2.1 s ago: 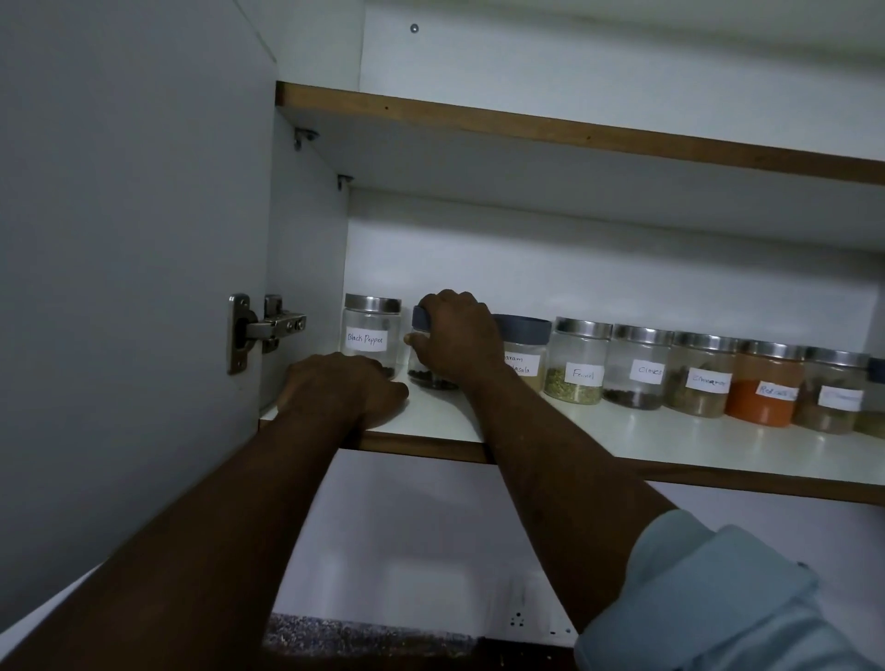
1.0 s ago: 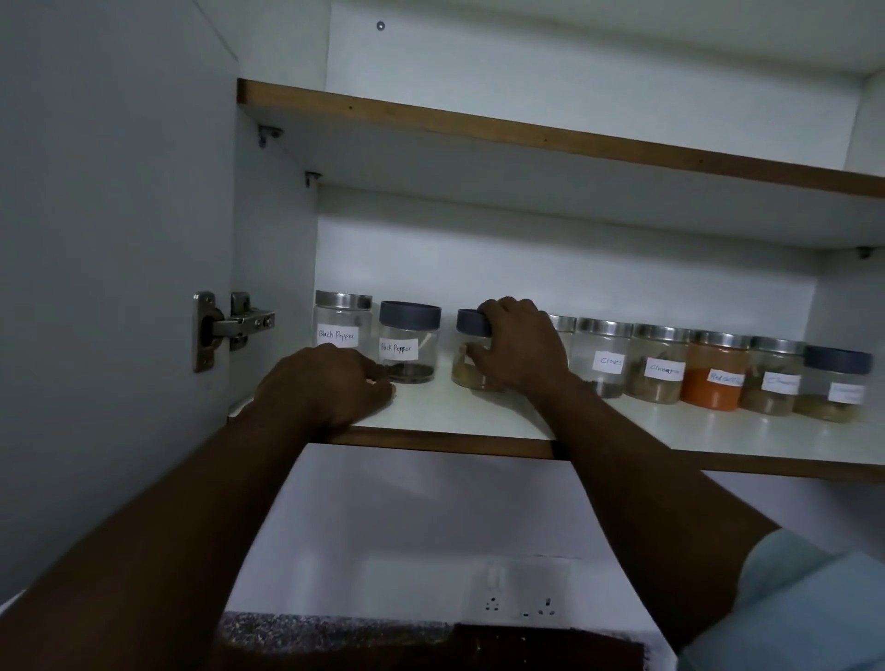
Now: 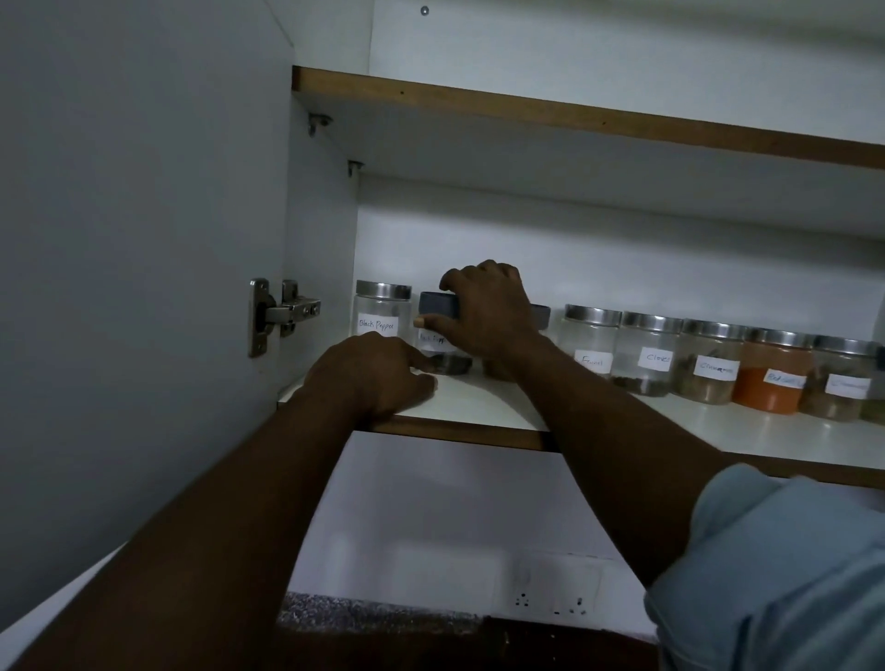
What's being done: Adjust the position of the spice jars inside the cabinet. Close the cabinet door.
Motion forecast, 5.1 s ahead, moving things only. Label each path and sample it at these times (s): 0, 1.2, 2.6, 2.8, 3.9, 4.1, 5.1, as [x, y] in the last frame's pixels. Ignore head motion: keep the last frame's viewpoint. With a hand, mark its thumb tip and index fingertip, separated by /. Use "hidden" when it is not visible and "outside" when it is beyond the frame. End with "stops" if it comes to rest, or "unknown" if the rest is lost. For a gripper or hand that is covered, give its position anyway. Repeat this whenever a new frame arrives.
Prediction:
left hand: [436, 379]/[432, 361] [425, 374]/[421, 376] [407, 392]/[372, 431] [430, 449]/[418, 440] unknown
right hand: [417, 315]/[448, 290] [520, 296]/[535, 275] [543, 451]/[564, 419] [580, 482]/[599, 407] unknown

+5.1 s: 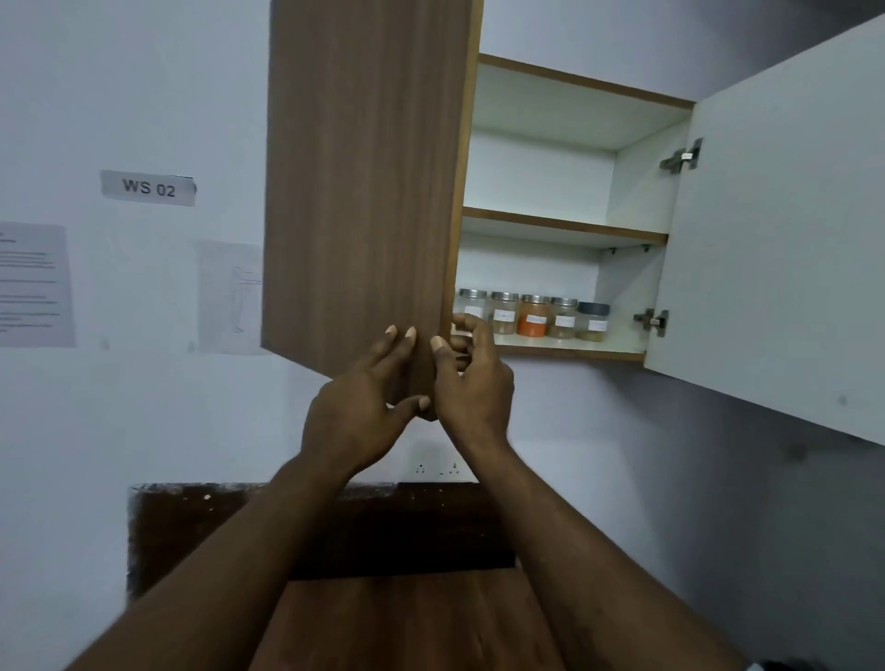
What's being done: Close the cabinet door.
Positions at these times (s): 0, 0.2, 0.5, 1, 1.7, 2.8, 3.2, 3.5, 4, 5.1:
left-hinged wooden cabinet door: [371, 187] [410, 204] [444, 219] [450, 252] [550, 279] stops
right-hinged wooden cabinet door: [781, 228] [781, 228] [781, 228] [781, 228] [781, 228] [819, 237] [785, 241] [705, 245] [615, 239] [611, 248]
left hand: [432, 392]/[410, 324] [467, 405]/[456, 335] [478, 382]/[481, 323] [456, 366]/[472, 328] [498, 365]/[510, 321] [783, 416]/[831, 376] [815, 375]/[789, 325] [700, 333]/[674, 288] [550, 339]/[542, 301] [501, 368]/[502, 324]
right hand: [442, 335]/[457, 314] [483, 364]/[498, 324] [495, 357]/[510, 330] [492, 358]/[498, 345] [514, 355]/[526, 346] [864, 408]/outside [802, 399]/[821, 403] [654, 378]/[683, 364] [535, 344]/[560, 324] [520, 347]/[523, 328]

